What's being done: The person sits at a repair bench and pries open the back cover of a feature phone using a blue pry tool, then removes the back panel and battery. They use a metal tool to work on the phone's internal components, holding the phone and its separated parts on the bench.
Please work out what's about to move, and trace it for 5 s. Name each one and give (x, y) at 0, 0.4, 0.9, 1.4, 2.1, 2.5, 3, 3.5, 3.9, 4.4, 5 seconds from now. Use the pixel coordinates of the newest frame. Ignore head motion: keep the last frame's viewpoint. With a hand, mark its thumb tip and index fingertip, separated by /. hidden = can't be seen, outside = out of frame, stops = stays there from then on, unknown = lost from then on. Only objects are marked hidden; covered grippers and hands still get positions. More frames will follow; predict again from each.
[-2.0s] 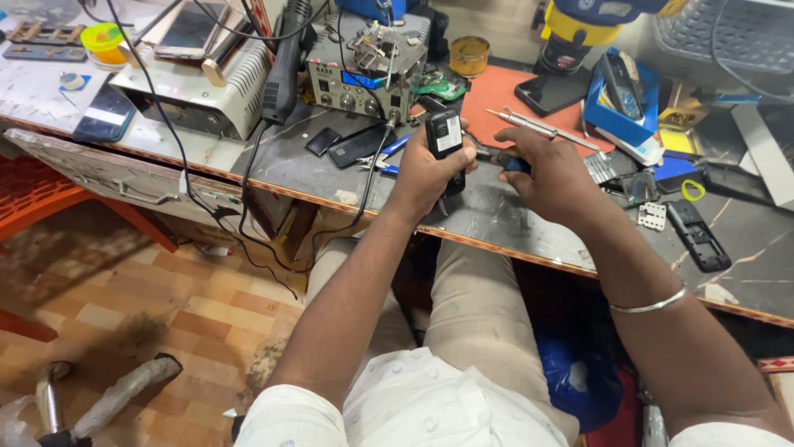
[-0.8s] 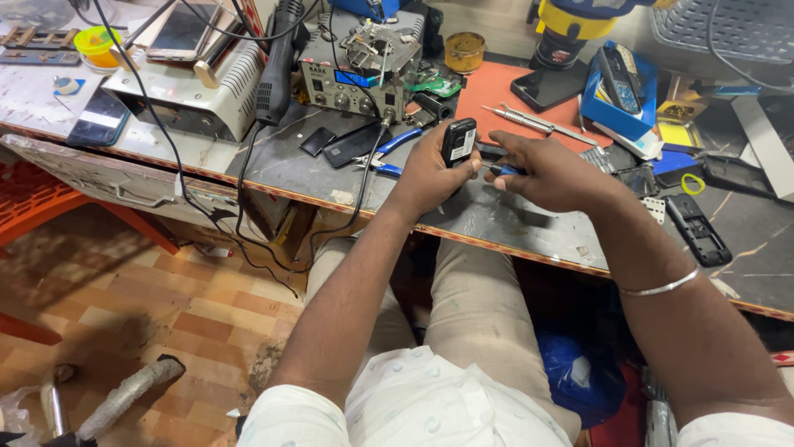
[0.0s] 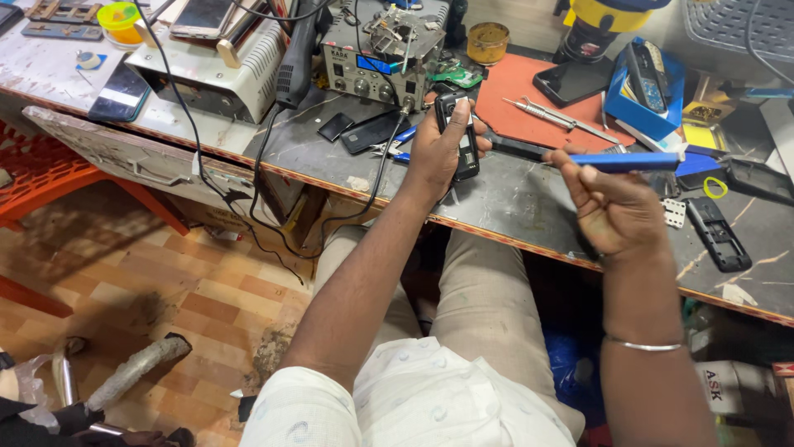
blue-handled tool: (617, 161) (555, 174) (546, 184) (536, 187) (535, 188) (534, 188) (533, 189) (532, 189) (532, 190) (529, 195) (535, 189)
left hand: (461, 103)/(470, 107) (466, 106)/(469, 113) (484, 134)/(462, 84) (485, 137)/(469, 92) (486, 133)/(470, 96) stops
right hand: (592, 168)/(580, 154) (544, 173)/(546, 160) (545, 180)/(560, 169) (535, 191)/(552, 175) (530, 195)/(548, 179) (523, 196)/(543, 180) (523, 198)/(542, 179) (523, 197)/(541, 179) (520, 199)/(539, 181) (524, 203)/(537, 187) (540, 187)/(551, 184)

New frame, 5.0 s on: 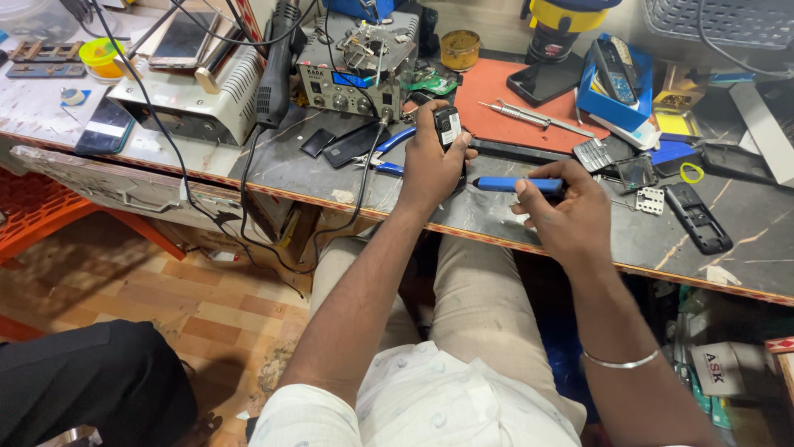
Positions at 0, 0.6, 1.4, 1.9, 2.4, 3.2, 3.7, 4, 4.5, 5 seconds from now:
blue-handled tool: (516, 185) (514, 187) (512, 186) (514, 187) (529, 183) (501, 197) (494, 197) stops
left hand: (465, 134)/(449, 106) (466, 132)/(449, 104) (463, 133)/(447, 105) (464, 134)/(448, 108) (460, 121)/(453, 109) (443, 114)/(449, 108) (442, 116)/(445, 105) (441, 117)/(443, 106) (438, 114)/(440, 104) (434, 115)/(441, 101)
right hand: (520, 183)/(532, 179) (504, 193)/(518, 175) (505, 191)/(512, 170) (505, 192)/(518, 177) (534, 191)/(538, 179) (501, 201)/(513, 192) (482, 202)/(494, 183) (486, 207)/(490, 187) (482, 200)/(491, 183) (487, 203)/(482, 195)

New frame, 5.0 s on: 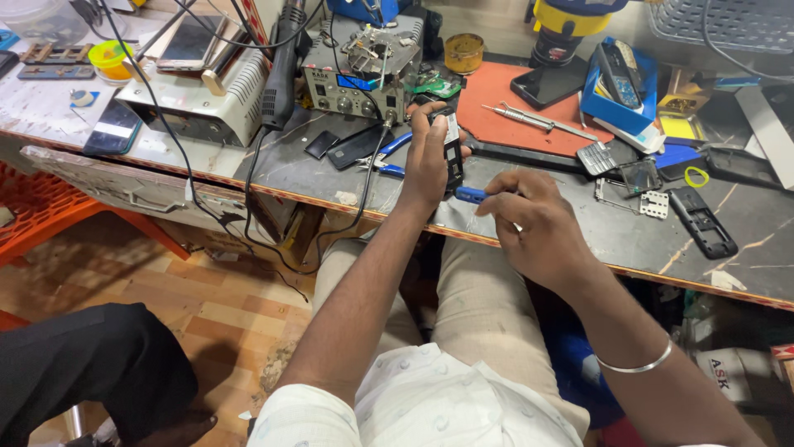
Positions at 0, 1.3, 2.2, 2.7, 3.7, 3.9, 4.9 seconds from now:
blue-handled tool: (493, 200) (498, 195) (499, 178) (489, 172) (487, 169) stops
left hand: (438, 118)/(445, 104) (426, 115)/(444, 106) (409, 113)/(446, 106) (414, 116)/(450, 110) stops
right hand: (491, 206)/(485, 198) (493, 204)/(505, 186) (494, 185)/(513, 171) (472, 191)/(489, 155) (477, 183)/(490, 160) (485, 175)/(484, 169) (487, 180)/(488, 151)

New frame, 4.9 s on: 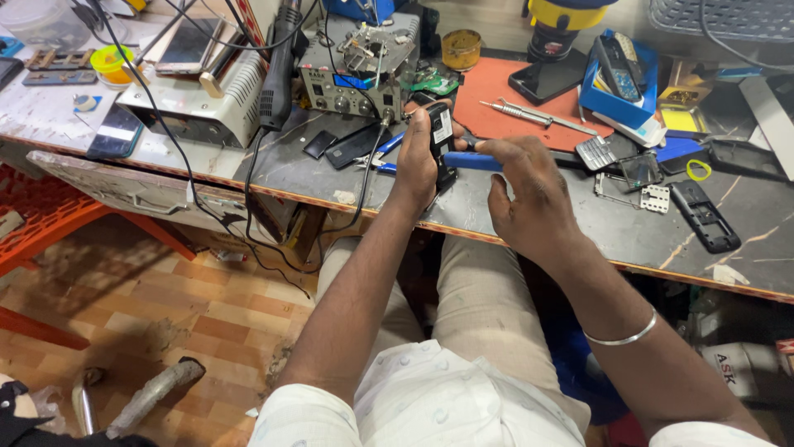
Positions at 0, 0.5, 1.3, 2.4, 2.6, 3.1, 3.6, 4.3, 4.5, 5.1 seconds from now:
blue-handled tool: (486, 161) (489, 170) (522, 164) (509, 165) stops
left hand: (415, 112)/(446, 105) (415, 112)/(446, 105) (411, 111)/(446, 107) (407, 109)/(448, 114) (413, 110)/(452, 117) (412, 109)/(452, 116) (415, 109)/(454, 123) stops
right hand: (486, 176)/(486, 147) (479, 175)/(491, 153) (524, 176)/(517, 164) (502, 175)/(516, 157) (502, 176)/(505, 161) (487, 176)/(494, 163) (494, 165)/(507, 153) (491, 172)/(504, 147) (496, 167)/(493, 162) (499, 164)/(506, 140)

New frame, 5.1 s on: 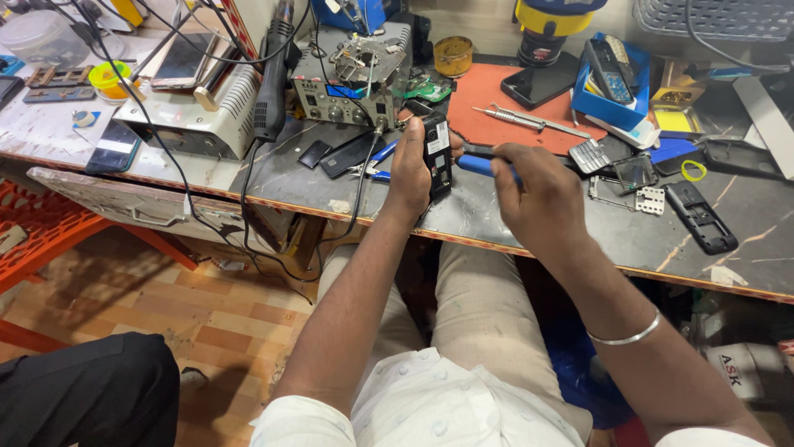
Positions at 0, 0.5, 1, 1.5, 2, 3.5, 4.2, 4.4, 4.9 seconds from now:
blue-handled tool: (496, 169) (498, 165) (505, 162) (510, 173) (512, 154) (480, 138) (481, 143) (482, 141) (480, 130)
left hand: (409, 120)/(446, 132) (409, 120)/(447, 132) (405, 120)/(441, 122) (415, 124)/(451, 138) (410, 121)/(452, 131) (413, 119)/(451, 110) (415, 119)/(450, 112) (413, 118)/(451, 112) (438, 121)/(455, 105)
right hand: (491, 170)/(497, 147) (491, 172)/(505, 140) (503, 172)/(511, 159) (503, 183)/(511, 170) (508, 165)/(525, 152) (469, 142)/(475, 129) (474, 145)/(484, 138) (476, 145)/(487, 121) (480, 134)/(482, 126)

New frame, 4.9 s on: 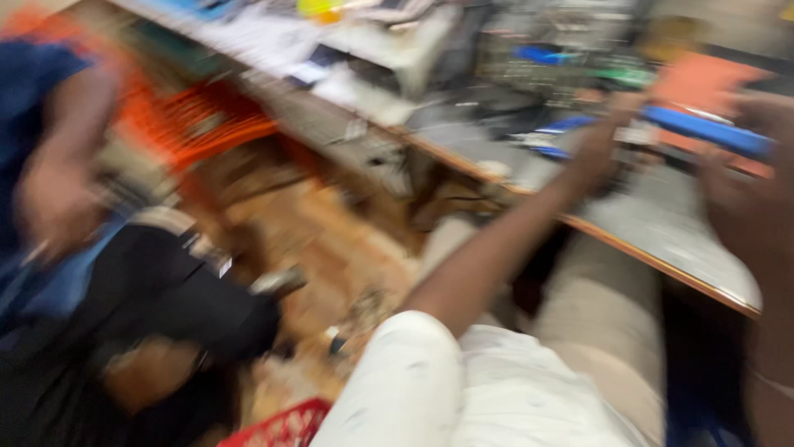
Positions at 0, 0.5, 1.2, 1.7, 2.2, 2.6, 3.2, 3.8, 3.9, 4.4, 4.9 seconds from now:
blue-handled tool: (707, 130) (689, 125) (711, 138) (722, 189) (732, 159) (729, 148) (720, 144) (720, 144) (718, 146) (729, 138) (711, 141)
left hand: (634, 111)/(662, 98) (659, 134)/(665, 86) (610, 101)/(655, 104) (603, 100)/(646, 105) (600, 101)/(649, 117) (607, 102)/(652, 118) (609, 102)/(654, 117) (599, 99)/(653, 115) (599, 99)/(652, 115) (609, 104)/(651, 124) (606, 100)/(650, 115)
right hand: (705, 135)/(712, 126) (698, 141)/(708, 106) (706, 148)/(721, 132) (719, 195)/(740, 181) (723, 168)/(755, 159) (716, 160)/(734, 149) (711, 145)/(741, 130) (709, 157)/(732, 128) (704, 164)/(722, 136) (709, 146)/(748, 120) (712, 143)/(722, 143)

